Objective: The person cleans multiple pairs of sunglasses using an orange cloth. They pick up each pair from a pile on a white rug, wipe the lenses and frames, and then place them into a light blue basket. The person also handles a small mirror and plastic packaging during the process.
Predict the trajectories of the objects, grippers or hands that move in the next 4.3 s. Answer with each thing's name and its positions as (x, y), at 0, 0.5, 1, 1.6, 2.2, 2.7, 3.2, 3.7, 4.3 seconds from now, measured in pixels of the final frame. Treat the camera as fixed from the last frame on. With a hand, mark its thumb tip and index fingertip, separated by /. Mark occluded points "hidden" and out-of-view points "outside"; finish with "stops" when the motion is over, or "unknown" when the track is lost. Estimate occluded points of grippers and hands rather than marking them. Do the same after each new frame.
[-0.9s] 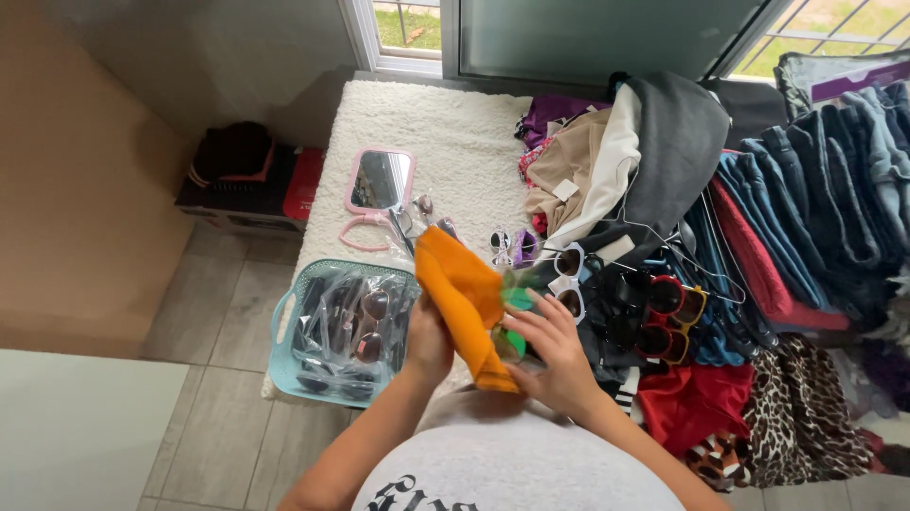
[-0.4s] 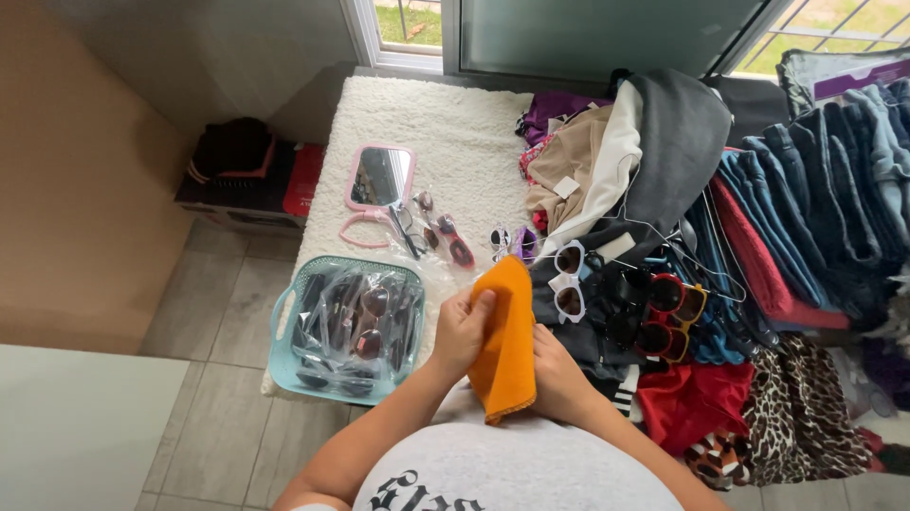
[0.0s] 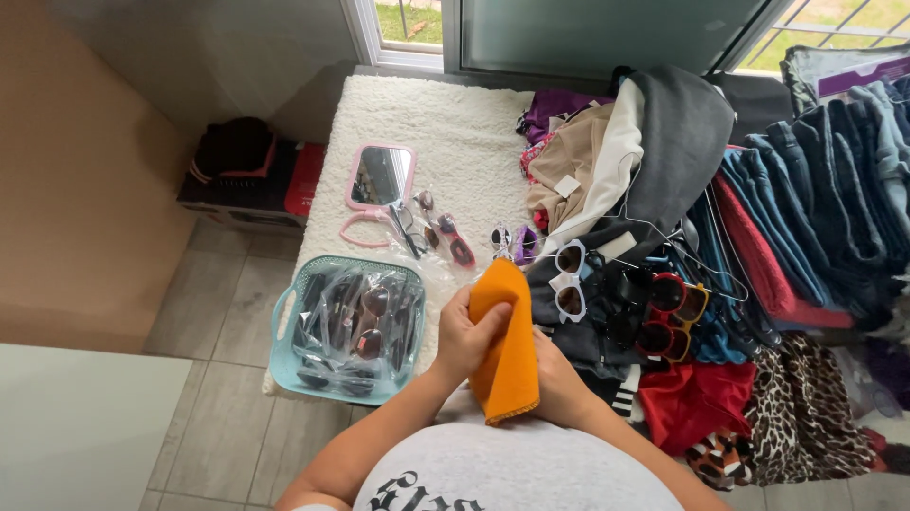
orange cloth: (505, 341) (494, 333) (446, 300) stops
green mirrored sunglasses: hidden hidden (567, 304) (532, 321) (525, 332) (529, 323) (517, 317) (534, 362) (513, 327)
left hand: (507, 304)/(494, 300) (460, 286)/(452, 314) (487, 321)/(500, 324) (521, 333)/(531, 339) (502, 338)/(506, 313) (521, 296)/(503, 316) (527, 296)/(519, 323) (541, 353)/(528, 349) (503, 297)/(505, 275)
right hand: (493, 376)/(497, 357) (497, 378)/(509, 367) (527, 342)/(563, 304) (493, 368)/(521, 324) (499, 374)/(516, 336) (507, 374)/(520, 330) (547, 373)/(568, 316) (552, 356)/(526, 359) (542, 350)/(524, 339)

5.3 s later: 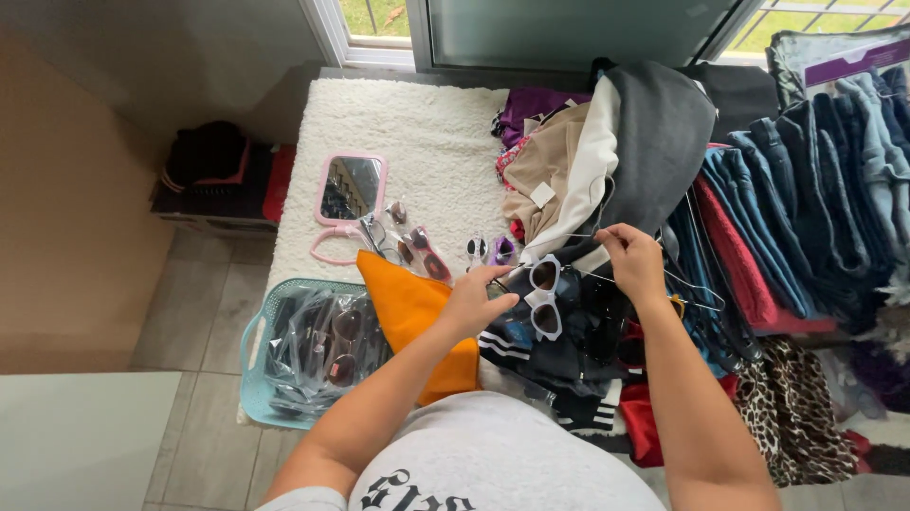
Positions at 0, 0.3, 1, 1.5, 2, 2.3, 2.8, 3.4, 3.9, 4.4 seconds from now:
green mirrored sunglasses: (510, 298) (514, 303) hidden hidden (521, 303) (518, 299) (528, 302) (531, 298) (533, 305) (532, 376)
wire hanger with sunglasses: (594, 278) (595, 282) (614, 294) (628, 296) (633, 311) (644, 311) (642, 320) (635, 320) (636, 333) (622, 390)
left hand: (517, 298)/(509, 269) (522, 294)/(515, 258) (531, 282)/(516, 266) (528, 278)/(516, 262) (523, 276)/(516, 270) (524, 271)/(537, 258) (531, 271)/(528, 271) (524, 286)/(547, 259) (519, 302)/(568, 248) (484, 330)/(496, 288)
right hand: (598, 234)/(598, 237) (609, 248)/(606, 250) (647, 250)/(643, 256) (671, 244)/(667, 253) (687, 241)/(679, 249) (701, 243)/(693, 251) (700, 254)/(693, 257) (692, 259)/(687, 269) (695, 294)/(690, 298) (678, 360)/(669, 369)

